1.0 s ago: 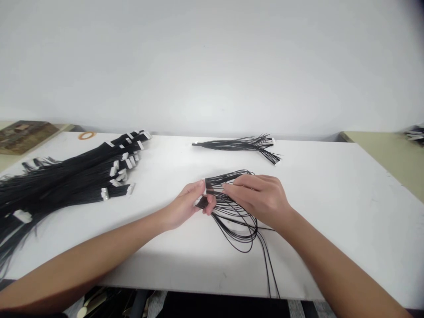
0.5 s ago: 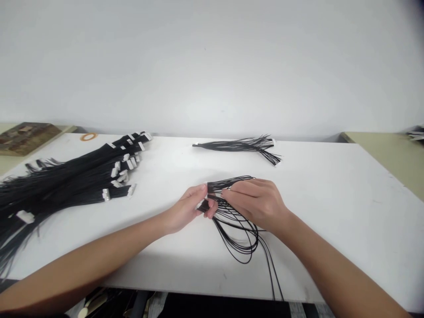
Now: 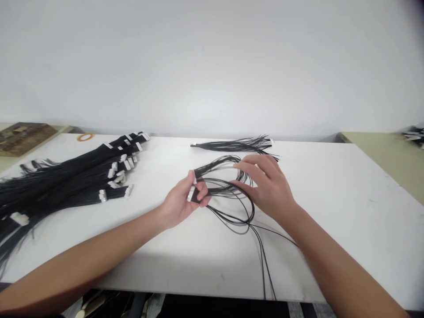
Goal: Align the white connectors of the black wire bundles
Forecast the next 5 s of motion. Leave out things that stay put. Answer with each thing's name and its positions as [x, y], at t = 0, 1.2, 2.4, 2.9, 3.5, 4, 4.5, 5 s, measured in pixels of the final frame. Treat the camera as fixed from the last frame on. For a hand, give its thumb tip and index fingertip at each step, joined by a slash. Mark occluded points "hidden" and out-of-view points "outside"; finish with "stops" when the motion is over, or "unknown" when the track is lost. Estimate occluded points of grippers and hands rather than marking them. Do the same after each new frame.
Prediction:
black wire bundle with white connectors: [225, 190] [222, 184] [222, 188] [223, 191] [223, 193] [224, 192] [223, 191] [224, 199]
left hand: [193, 170]/[199, 191] [190, 167]/[200, 185] [194, 169]/[201, 190] [196, 173]/[204, 195] [196, 174]/[204, 195] [197, 176]/[206, 195] [198, 176]/[207, 195] [202, 177]/[207, 196]
right hand: [234, 178]/[237, 169] [219, 197]/[223, 199] [236, 182]/[237, 190] [232, 181]/[231, 187] [234, 182]/[233, 189] [236, 180]/[235, 191] [235, 188]/[238, 199] [232, 187]/[226, 188]

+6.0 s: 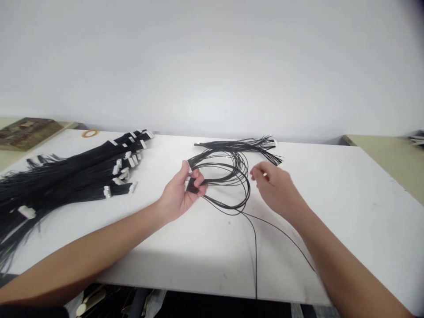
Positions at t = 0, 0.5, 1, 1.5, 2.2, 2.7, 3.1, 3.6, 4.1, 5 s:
black wire bundle with white connectors: [221, 178] [223, 183] [223, 183] [223, 183] [224, 185] [225, 196] [226, 199] [227, 201] [227, 205] [227, 209]
left hand: [185, 159]/[194, 177] [186, 165]/[199, 183] [187, 171]/[199, 185] [190, 168]/[201, 183] [194, 165]/[203, 185] [200, 174]/[207, 197] [203, 177]/[207, 200] [203, 179]/[208, 199] [206, 182]/[210, 202] [207, 183]/[211, 204]
right hand: [255, 170]/[252, 179] [216, 204]/[216, 214] [220, 201]/[216, 204] [242, 182]/[242, 186] [292, 146]/[280, 149] [236, 188]/[229, 189] [238, 188]/[233, 190] [238, 188]/[232, 193] [234, 190]/[228, 196] [232, 194]/[225, 202]

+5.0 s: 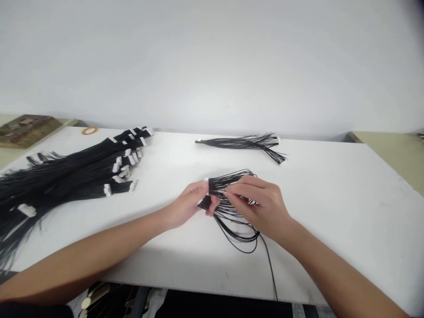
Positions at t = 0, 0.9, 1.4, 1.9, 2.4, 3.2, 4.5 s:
black wire bundle with white connectors: [230, 209] [230, 213] [229, 208] [222, 177] [225, 182] [227, 179] [228, 193]
left hand: [209, 182]/[213, 203] [207, 185]/[214, 207] [209, 180]/[214, 200] [185, 156]/[195, 174] [192, 164]/[203, 179] [195, 162]/[202, 178] [202, 173]/[211, 196]
right hand: [235, 193]/[228, 201] [232, 196]/[225, 202] [234, 191]/[226, 191] [249, 172]/[247, 175] [217, 207]/[217, 213] [291, 150]/[283, 150] [235, 184]/[236, 193]

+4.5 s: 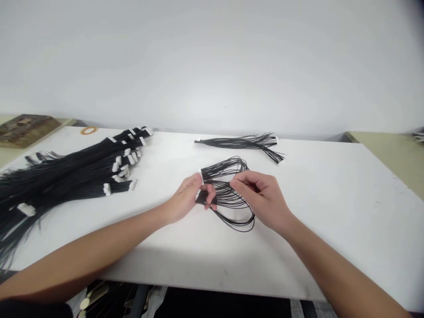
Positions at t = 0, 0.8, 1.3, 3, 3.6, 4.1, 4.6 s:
black wire bundle with white connectors: [227, 192] [231, 199] [231, 236] hidden hidden [412, 227] [417, 236]
left hand: [200, 172]/[210, 195] [209, 185]/[213, 202] [210, 186]/[214, 204] outside unknown
right hand: [233, 182]/[234, 192] [232, 188]/[237, 201] [228, 196]/[228, 207] unknown

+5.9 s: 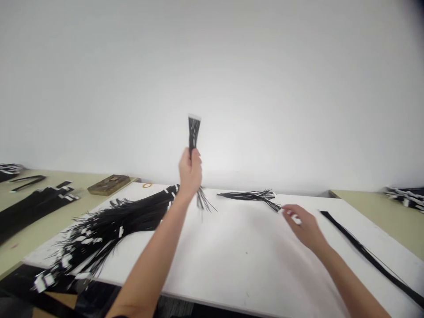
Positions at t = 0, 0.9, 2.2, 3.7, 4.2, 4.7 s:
black wire bundle with loose ends: hidden [232, 218] [227, 202] [247, 199] [248, 194] [246, 190]
right hand: [286, 214]/[284, 210] [251, 212]/[250, 218] [263, 203]/[262, 206] [292, 195]/[293, 200] [296, 195]/[296, 200] [296, 195]/[294, 197]

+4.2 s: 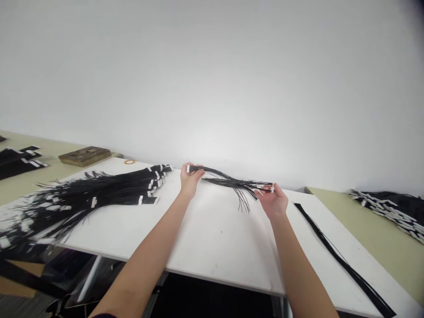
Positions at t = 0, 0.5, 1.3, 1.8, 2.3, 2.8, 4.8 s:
black wire bundle with loose ends: [230, 178] [228, 174] [235, 194] [238, 189] [236, 187] [236, 188] [234, 204]
left hand: [203, 170]/[193, 166] [201, 167]/[191, 165] [211, 188]/[212, 188] [214, 183]/[216, 183] [200, 169]/[202, 167] [190, 166]/[190, 169] [232, 214]/[236, 202]

